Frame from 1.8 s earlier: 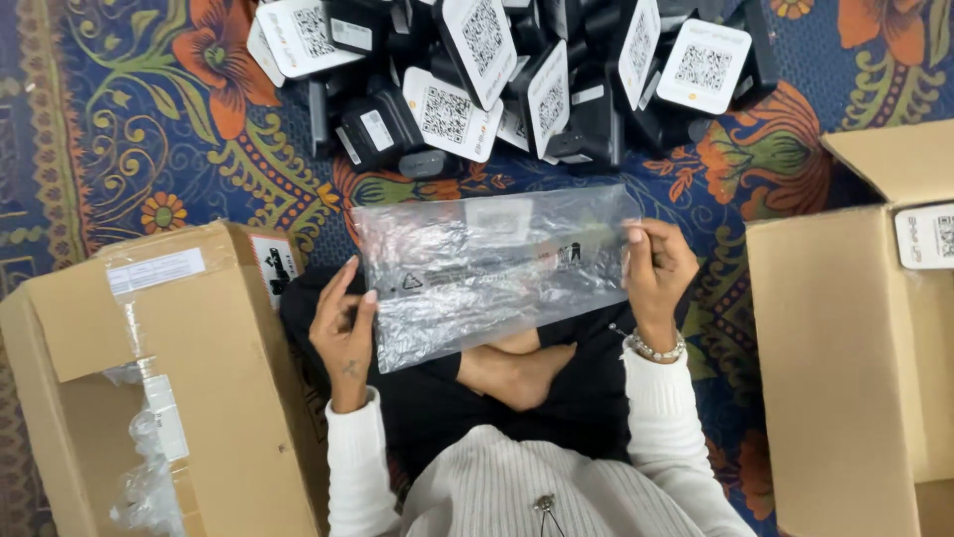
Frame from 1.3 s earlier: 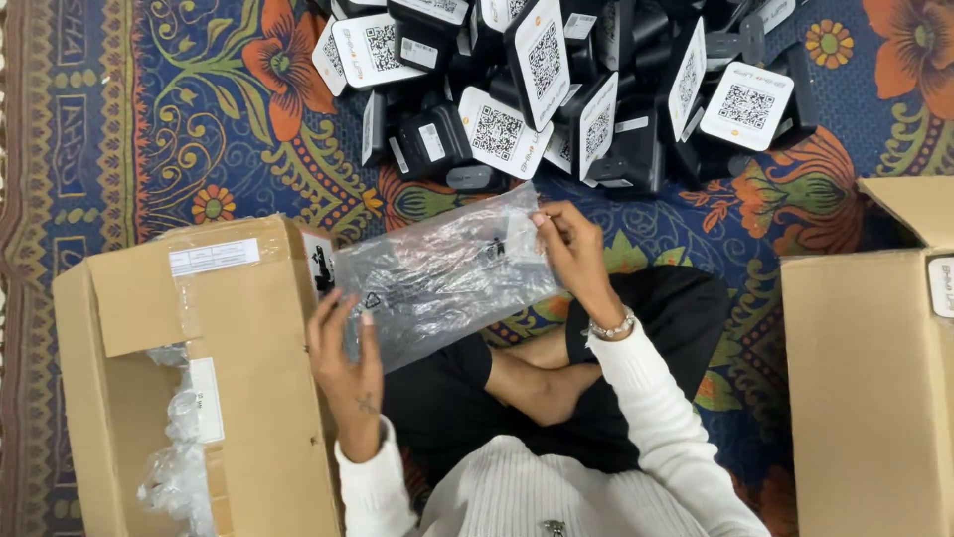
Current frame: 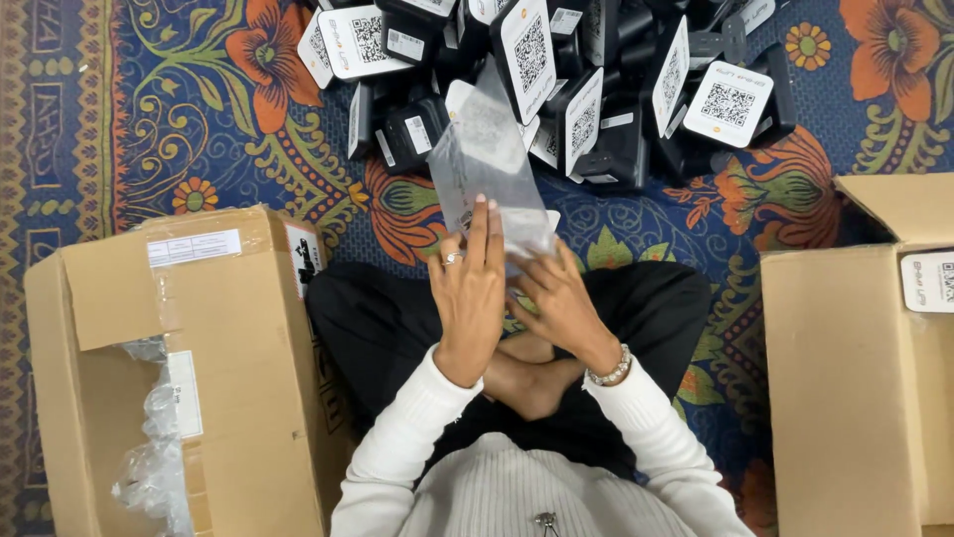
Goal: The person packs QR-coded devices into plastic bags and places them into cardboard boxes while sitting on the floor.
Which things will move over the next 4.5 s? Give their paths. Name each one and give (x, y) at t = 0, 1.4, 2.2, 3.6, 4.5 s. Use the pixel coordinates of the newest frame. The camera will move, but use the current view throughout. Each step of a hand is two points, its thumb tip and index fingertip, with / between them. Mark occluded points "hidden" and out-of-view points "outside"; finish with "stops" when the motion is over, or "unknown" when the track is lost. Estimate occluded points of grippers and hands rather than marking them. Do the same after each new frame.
clear plastic bag with black print: (489, 172) (515, 252) (530, 272) (539, 260) (537, 240)
black device with white QR panel: (534, 231) (614, 293) (566, 293) (531, 248) (537, 237)
left hand: (488, 258)/(487, 210) (523, 301)/(542, 243) (588, 346)/(617, 287) (515, 304)/(527, 274) (484, 247)/(487, 207)
right hand: (513, 301)/(515, 282) (657, 275)/(631, 272) (601, 331)/(618, 296) (591, 323)/(586, 262) (588, 237)/(618, 224)

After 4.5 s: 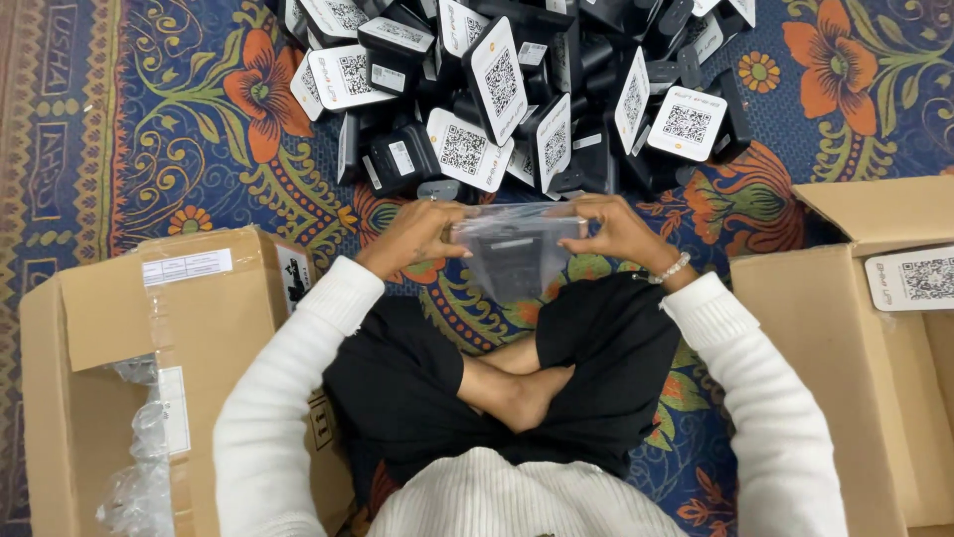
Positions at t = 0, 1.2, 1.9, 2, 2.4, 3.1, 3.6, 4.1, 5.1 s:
clear plastic bag with black print: (516, 249) (506, 225) (509, 273) (506, 284) (522, 283) outside (868, 279) (850, 279) hidden
black device with white QR panel: (516, 246) (506, 224) (506, 278) (506, 288) (522, 285) outside (870, 278) (852, 278) hidden
left hand: (467, 257)/(469, 220) (484, 271)/(494, 227) (483, 300)/(482, 250) (483, 299)/(484, 262) (490, 288)/(481, 278) (639, 363)/(658, 340) (633, 366)/(651, 345) (634, 364)/(653, 342) (515, 360)/(524, 327)
right hand: (563, 246)/(589, 232) (527, 252)/(530, 218) (491, 288)/(488, 243) (503, 293)/(509, 253) (530, 293)/(543, 275) outside (870, 290)/(896, 288) (837, 290)/(874, 281) (493, 281)/(495, 263)

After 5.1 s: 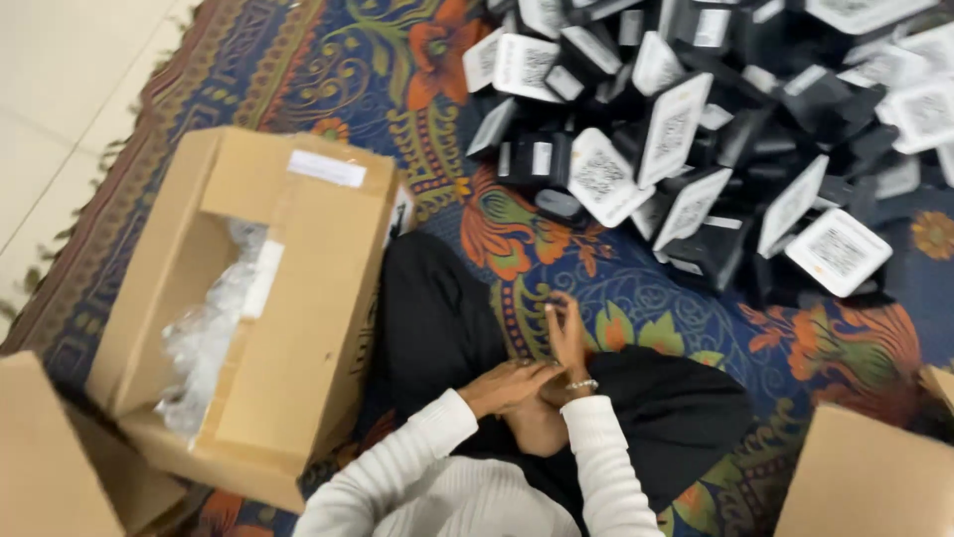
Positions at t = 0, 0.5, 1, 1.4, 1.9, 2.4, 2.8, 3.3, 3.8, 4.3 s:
black device with white QR panel: (672, 131) (672, 131) (661, 121) (641, 172) (545, 263) (534, 274) stops
crinkled clear plastic bag: hidden hidden hidden hidden hidden hidden (221, 268) (431, 183) (583, 308) (571, 303)
left hand: (535, 389)/(558, 365) (448, 290)/(463, 268) (465, 269)/(468, 256) (460, 268)/(461, 260) (465, 274)/(467, 249) (304, 245)/(300, 220) (223, 264)/(211, 256) (404, 234)/(395, 236) (541, 339)/(544, 330) (526, 326)/(528, 327)
right hand: (552, 308)/(561, 293) (556, 267)/(559, 260) (626, 131)/(699, 85) (595, 193)/(699, 171) (512, 264)/(585, 258) (548, 295)/(582, 279) (553, 302)/(580, 289) (554, 308)/(567, 290) (628, 327)/(644, 298) (657, 321)/(658, 304)

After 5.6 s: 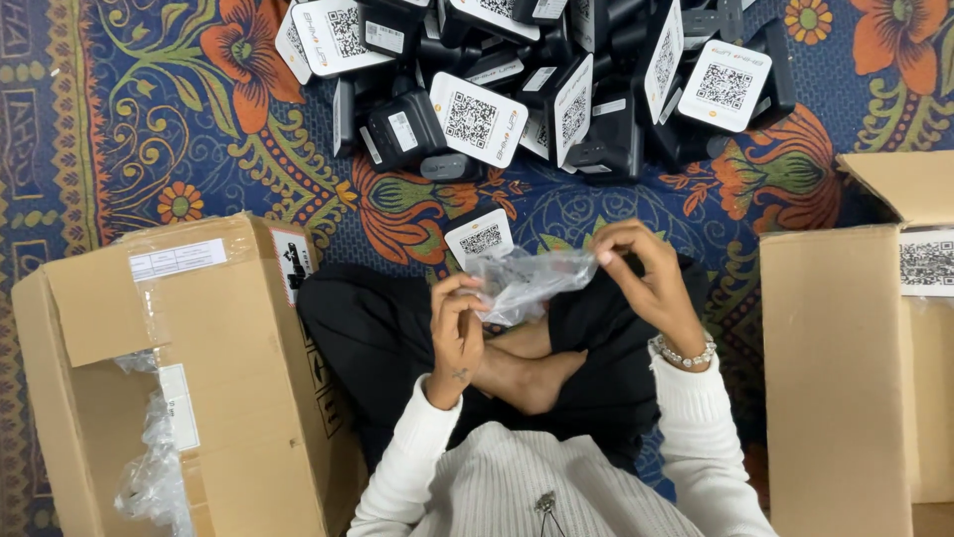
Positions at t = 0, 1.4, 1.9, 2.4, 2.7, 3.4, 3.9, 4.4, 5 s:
crinkled clear plastic bag: (529, 282) (577, 285) (548, 280) (549, 269) (493, 263) (529, 287) (588, 332) (585, 329) (611, 322)
left hand: (474, 310)/(481, 307) (494, 304)/(503, 298) (464, 287)/(467, 286) (524, 250)/(526, 248) (438, 247)/(452, 250) (440, 268)/(450, 268) (492, 274)/(498, 278) (484, 265)/(478, 280) (509, 269)/(501, 270)
right hand: (595, 259)/(596, 254) (653, 230)/(662, 229) (628, 238)/(631, 235) (594, 227)/(588, 207) (588, 247)/(584, 219) (597, 255)/(603, 246) (686, 306)/(692, 298) (674, 320)/(693, 314) (720, 308)/(729, 305)

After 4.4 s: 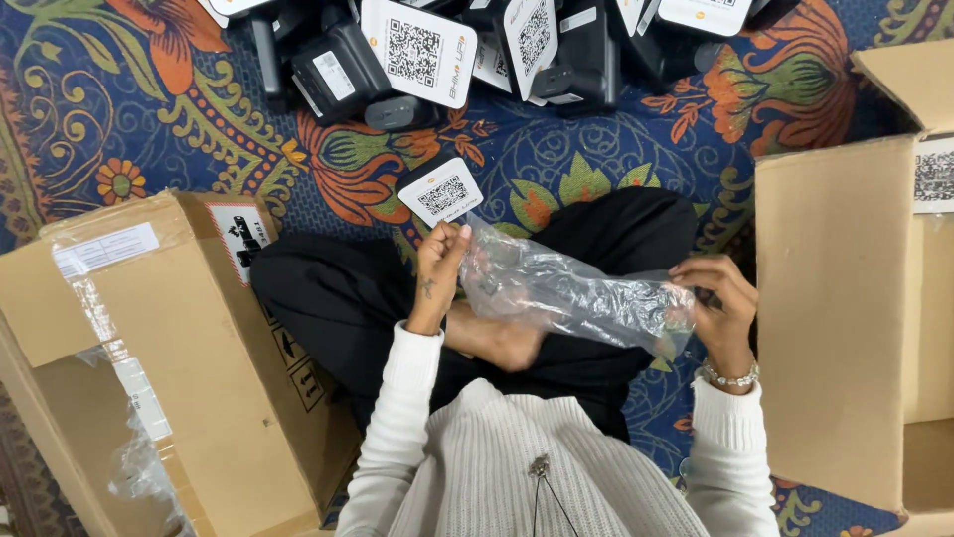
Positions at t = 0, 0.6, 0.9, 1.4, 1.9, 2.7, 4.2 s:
crinkled clear plastic bag: (575, 295) (606, 282) (605, 283) (617, 259) (612, 224) (618, 232) (601, 263)
left hand: (466, 231)/(461, 247) (494, 232)/(485, 234) (492, 233)/(496, 218) (509, 218)/(504, 184) (515, 197)/(508, 163) (495, 270)/(500, 267) (487, 298)/(483, 282)
right hand: (671, 281)/(692, 274) (724, 260)/(734, 256) (721, 260)/(729, 260) (732, 223)/(739, 217) (745, 278)/(729, 267) (700, 288)/(706, 282) (682, 319)/(672, 306)

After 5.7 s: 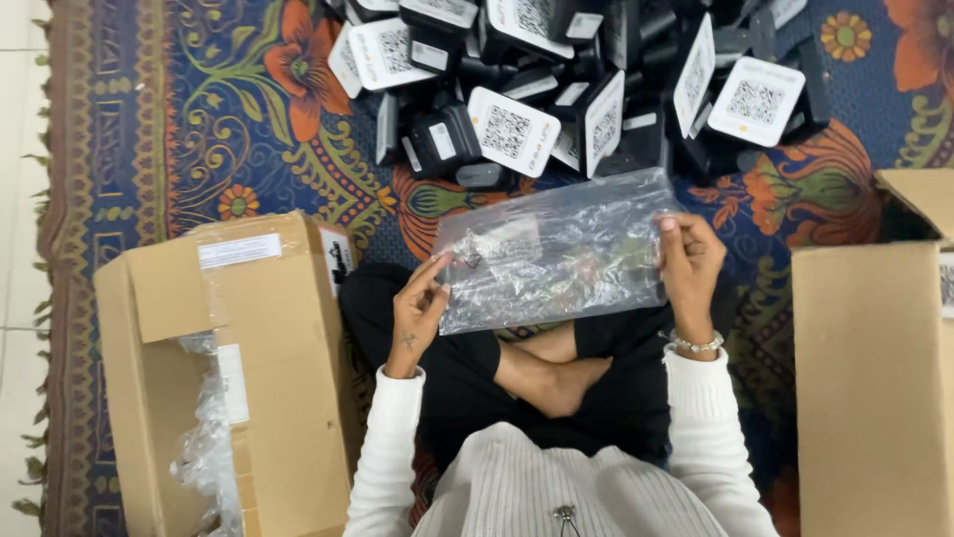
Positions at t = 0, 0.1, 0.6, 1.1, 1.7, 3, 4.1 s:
black device with white QR panel: (510, 243) (510, 243) (510, 243) (510, 243) (510, 243) (629, 274) (592, 259)
crinkled clear plastic bag: (555, 251) (524, 246) (437, 247) (448, 239) (423, 243) (537, 260) (581, 271)
left hand: (446, 286)/(442, 254) (427, 291)/(421, 250) (473, 292)/(441, 243) (452, 267)/(442, 254) (376, 256)/(371, 198) (529, 287)/(553, 216) (601, 347)/(643, 311)
right hand: (664, 223)/(658, 223) (628, 227)/(625, 225) (482, 217)/(470, 219) (492, 220)/(481, 220) (547, 227)/(529, 208) (682, 283)/(659, 269) (605, 290)/(588, 275)

